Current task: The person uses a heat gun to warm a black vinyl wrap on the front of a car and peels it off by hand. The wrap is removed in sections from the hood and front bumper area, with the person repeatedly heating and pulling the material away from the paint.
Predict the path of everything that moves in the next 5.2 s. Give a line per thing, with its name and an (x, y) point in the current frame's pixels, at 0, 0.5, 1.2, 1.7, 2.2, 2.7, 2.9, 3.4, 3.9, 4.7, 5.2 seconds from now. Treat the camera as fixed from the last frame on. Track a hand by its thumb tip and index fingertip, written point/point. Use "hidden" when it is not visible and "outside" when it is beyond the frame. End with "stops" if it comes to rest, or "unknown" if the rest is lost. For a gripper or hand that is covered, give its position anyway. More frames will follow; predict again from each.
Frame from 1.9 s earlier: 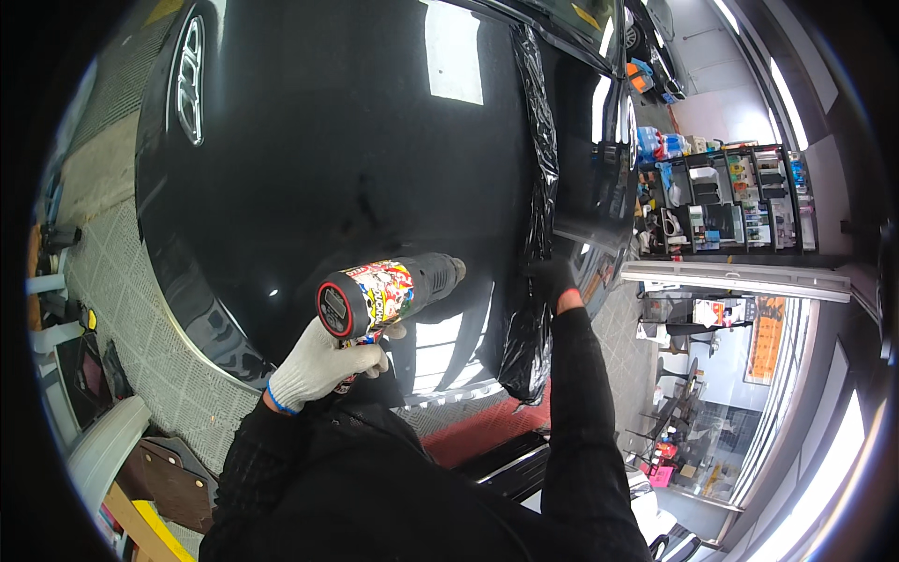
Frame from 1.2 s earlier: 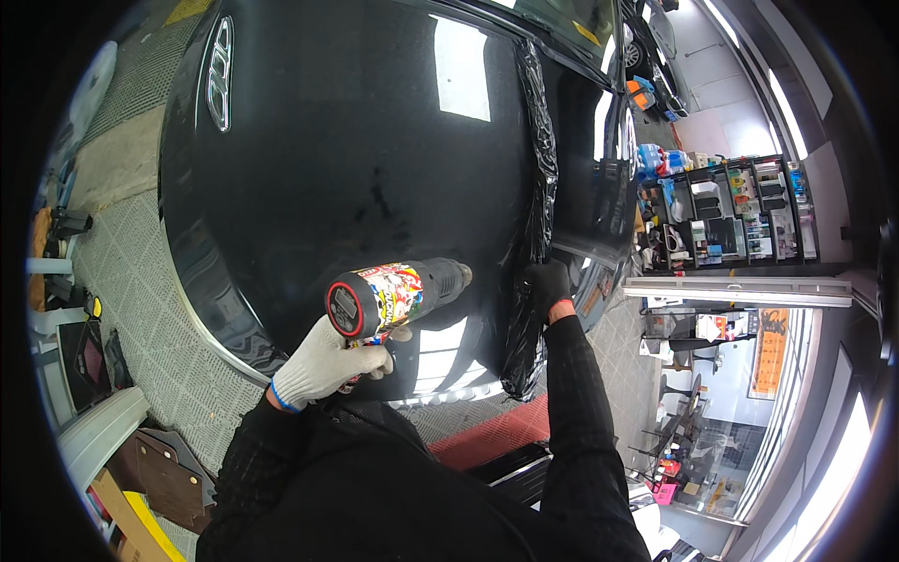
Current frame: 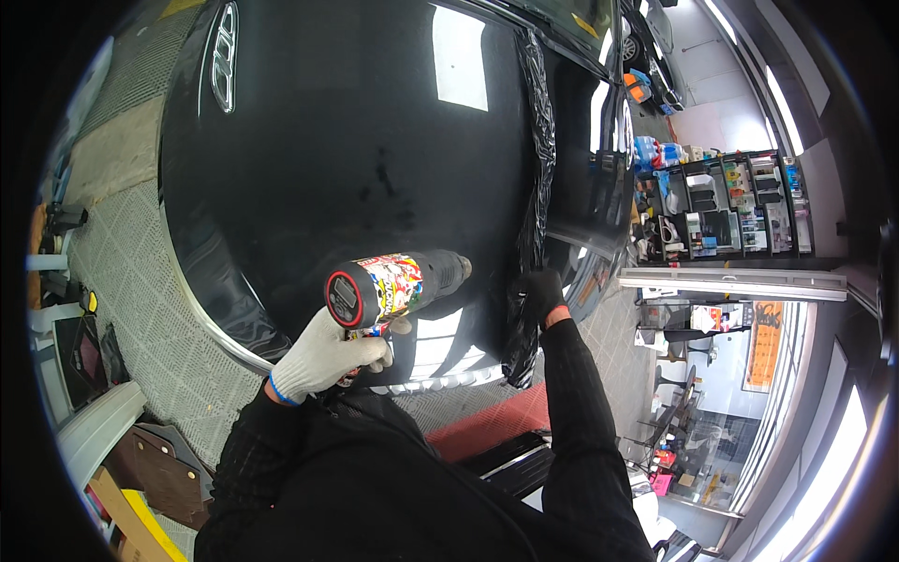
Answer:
sticker-covered heat gun: (393, 287) (394, 277) (392, 260) (393, 261) (388, 255) (350, 259) (299, 234) (286, 213) (299, 232) (318, 237) (328, 237)
left hand: (383, 349)/(398, 329) (385, 334)/(399, 313) (380, 323)/(396, 304) (375, 325)/(396, 300) (377, 315)/(393, 297) (338, 320)/(360, 295) (283, 315)/(315, 277) (257, 291)/(294, 252) (284, 298)/(304, 262) (298, 301)/(320, 262) (309, 303)/(330, 264)
right hand: (524, 296)/(517, 291) (519, 265)/(525, 256) (518, 240)/(521, 236) (522, 245)/(521, 243) (527, 247)/(523, 251) (534, 235)/(542, 227) (533, 221)/(545, 217) (524, 216)/(525, 222) (531, 232)/(533, 232) (535, 228)/(534, 231) (535, 214)/(535, 211)

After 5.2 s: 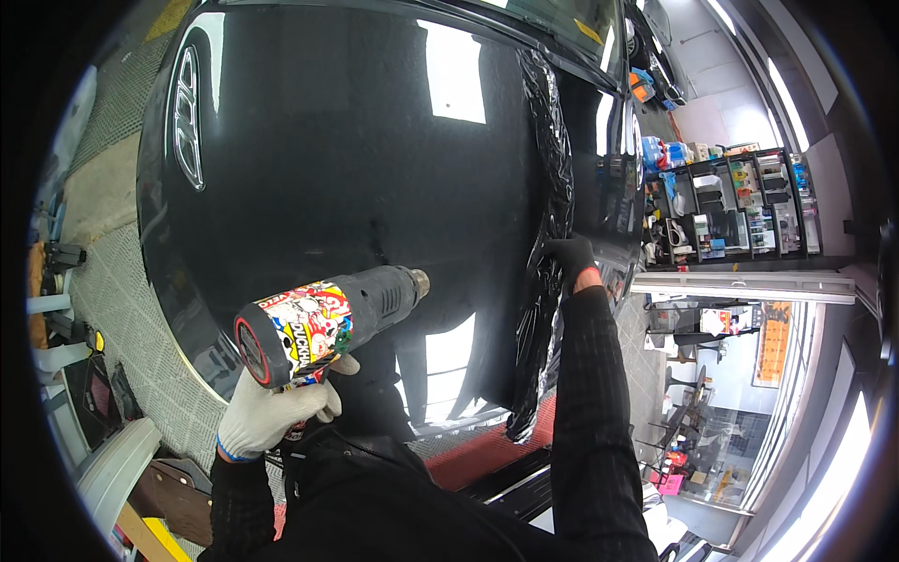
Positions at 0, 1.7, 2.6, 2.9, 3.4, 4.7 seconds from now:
sticker-covered heat gun: (329, 320) (314, 240) (354, 242) (363, 262) (362, 263) (342, 260)
black vinyl wrap: (553, 244) (552, 234) (547, 234) (554, 232) stops
left hand: (318, 394)/(334, 347) (292, 344)/(326, 302) (347, 320)/(360, 270) (351, 342)/(366, 291) (358, 340)/(367, 288) (333, 338)/(349, 292)
right hand: (544, 246)/(543, 241) (549, 199)/(555, 201) (537, 197)/(539, 205) (540, 198)/(541, 206) (544, 198)/(543, 205) (549, 238)/(549, 234)

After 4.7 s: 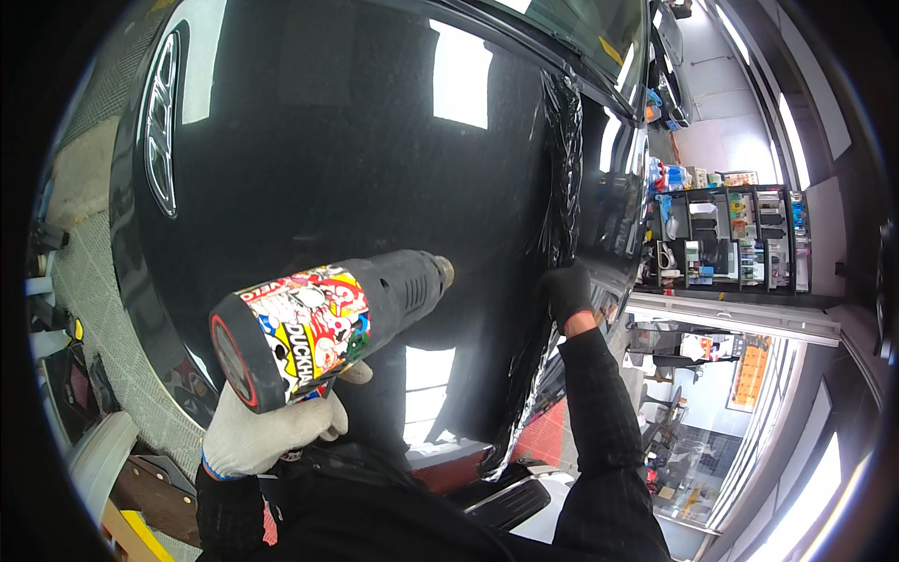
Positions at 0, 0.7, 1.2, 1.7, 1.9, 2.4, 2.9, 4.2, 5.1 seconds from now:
sticker-covered heat gun: (333, 319) (326, 319) (326, 324) (315, 318) (322, 312) (337, 315) (336, 300) (311, 207) (341, 244)
left hand: (326, 412)/(340, 351) (315, 408)/(336, 354) (318, 410)/(331, 351) (309, 408)/(324, 347) (318, 405)/(326, 340) (325, 403)/(343, 346) (328, 390)/(344, 335) (276, 313)/(316, 251) (329, 331)/(350, 284)
right hand: (546, 272)/(546, 267) (546, 276)/(545, 270) (537, 299)/(536, 290) (539, 293)/(540, 284) (550, 247)/(550, 235) (552, 243)/(552, 244) (553, 229)/(552, 227) (541, 190)/(548, 195) (554, 193)/(558, 192)

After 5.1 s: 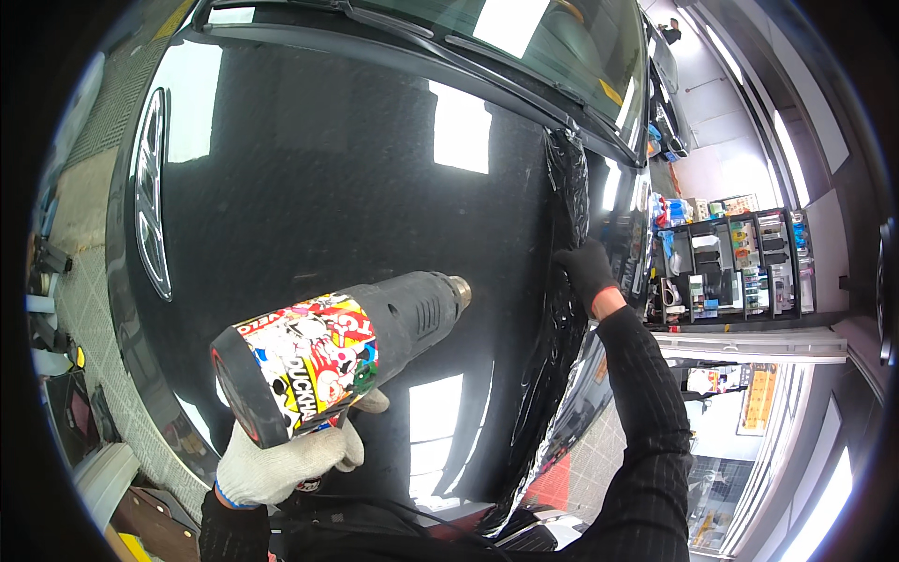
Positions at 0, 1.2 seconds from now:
right hand: (558, 255)/(562, 252) (555, 282)/(560, 252)

